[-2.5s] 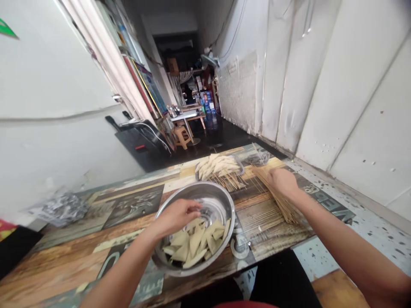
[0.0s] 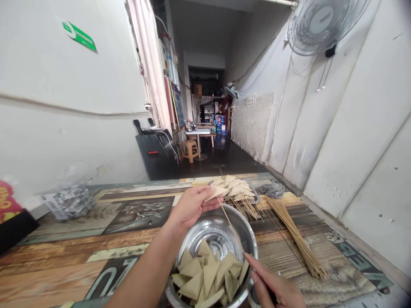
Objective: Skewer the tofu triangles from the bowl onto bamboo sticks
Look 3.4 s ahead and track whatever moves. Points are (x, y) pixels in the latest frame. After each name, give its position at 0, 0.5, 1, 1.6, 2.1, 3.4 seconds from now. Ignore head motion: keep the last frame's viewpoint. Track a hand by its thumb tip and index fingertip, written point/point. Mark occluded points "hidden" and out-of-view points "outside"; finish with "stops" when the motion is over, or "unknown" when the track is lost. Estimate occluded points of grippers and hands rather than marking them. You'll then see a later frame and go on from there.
pale tofu triangle: (218, 192) (219, 193) (220, 194) (220, 193) (221, 193) (226, 198)
left hand: (217, 190)/(219, 190) (218, 190)/(220, 191) (221, 193)/(224, 193) (218, 189)/(222, 190) (217, 189)/(223, 190) (224, 194)/(227, 193)
right hand: (254, 278)/(244, 256) (253, 276)/(242, 256) (249, 270)/(241, 252) (243, 267)/(235, 248) (244, 266)/(237, 244) (241, 251)/(233, 233)

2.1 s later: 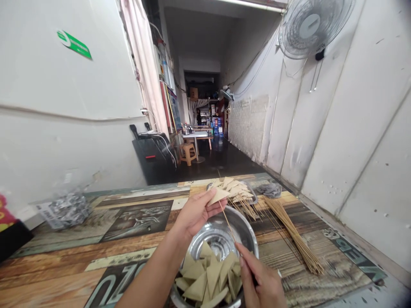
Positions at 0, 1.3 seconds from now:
left hand: (215, 191)/(221, 192) (222, 196)/(225, 195)
right hand: (243, 266)/(236, 244) (240, 250)/(232, 234)

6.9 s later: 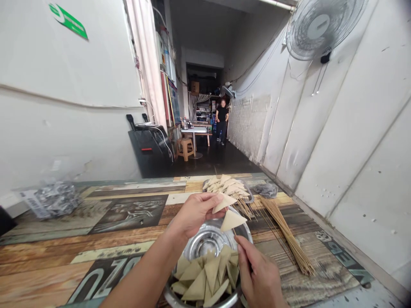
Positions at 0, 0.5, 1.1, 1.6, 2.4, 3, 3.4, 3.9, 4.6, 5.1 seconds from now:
bamboo skewer: (234, 229) (248, 225) (268, 234) (237, 238) (231, 232) stops
pale tofu triangle: (232, 221) (246, 218) (268, 232) (243, 250) (237, 240) stops
pale tofu triangle: (224, 202) (238, 201) (258, 212) (231, 229) (226, 222) stops
pale tofu triangle: hidden hidden (216, 269) (213, 200) (215, 195) (217, 200) (219, 200) (216, 201) stops
left hand: (224, 197)/(227, 200) (223, 205)/(224, 203) (219, 273)/(216, 262) (217, 201)/(217, 193) (212, 196)/(215, 195) (216, 199)/(218, 200) (218, 200)/(221, 200) (215, 197)/(217, 199) stops
right hand: (243, 252)/(235, 238) (256, 250)/(249, 237) (282, 265)/(273, 253) (261, 287)/(253, 271) (252, 276)/(241, 259) (252, 274)/(241, 257) (249, 270)/(239, 253) (249, 271)/(239, 255) (250, 276)/(242, 258) (249, 272)/(240, 256)

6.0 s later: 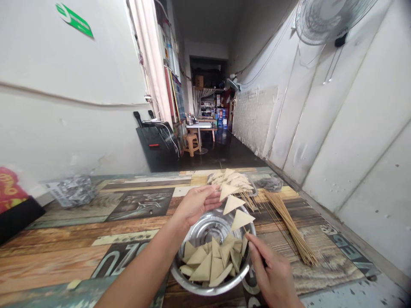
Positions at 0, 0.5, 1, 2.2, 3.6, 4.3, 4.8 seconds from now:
bamboo skewer: (240, 218) (253, 181) (249, 186) hidden hidden hidden hidden
pale tofu triangle: (241, 220) (251, 179) (246, 184) hidden hidden hidden hidden
pale tofu triangle: (232, 204) (244, 176) (240, 180) hidden hidden hidden hidden
pale tofu triangle: (227, 191) (237, 174) (235, 177) hidden hidden hidden hidden
pale tofu triangle: hidden hidden hidden (230, 246) (218, 188) stops
left hand: (217, 186)/(221, 188) (219, 188)/(217, 183) (223, 191)/(221, 187) (230, 257)/(231, 250) (215, 186)/(217, 187) stops
right hand: (254, 249)/(246, 236) (260, 186)/(261, 183) (253, 187)/(255, 185) (284, 203)/(286, 200) unknown

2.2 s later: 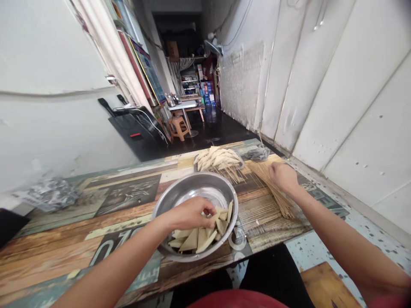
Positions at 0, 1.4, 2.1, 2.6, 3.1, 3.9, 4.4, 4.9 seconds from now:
bamboo skewer: (266, 154) hidden hidden hidden (213, 197) (214, 197) (210, 183) (226, 170)
pale tofu triangle: (214, 217) (193, 167) (194, 168) (194, 168) (197, 171) (197, 171) (207, 181) (234, 186)
left hand: (214, 226)/(215, 220) (190, 165)/(192, 166) (191, 165)/(193, 166) (191, 166)/(194, 166) (196, 169)/(198, 170) (192, 167)/(195, 167) (203, 177)/(207, 182) (215, 202)/(216, 201)

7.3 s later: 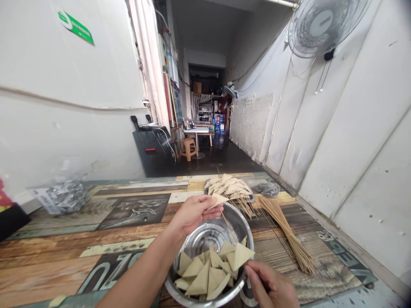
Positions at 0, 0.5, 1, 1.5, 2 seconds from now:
bamboo skewer: (233, 237) (230, 233) (231, 231) (231, 223) (255, 216)
pale tofu triangle: (241, 255) (238, 250) (236, 247) (234, 230) (260, 228)
pale tofu triangle: (218, 200) (217, 198) (220, 200) (225, 206) (252, 207)
left hand: (218, 200)/(220, 201) (214, 194)/(218, 196) (217, 196)/(221, 198) (223, 203)/(226, 206) (236, 240)/(233, 233)
right hand: (249, 270)/(243, 274) (246, 266)/(239, 267) (244, 262)/(238, 262) (240, 244)/(234, 246) (266, 241)/(261, 244)

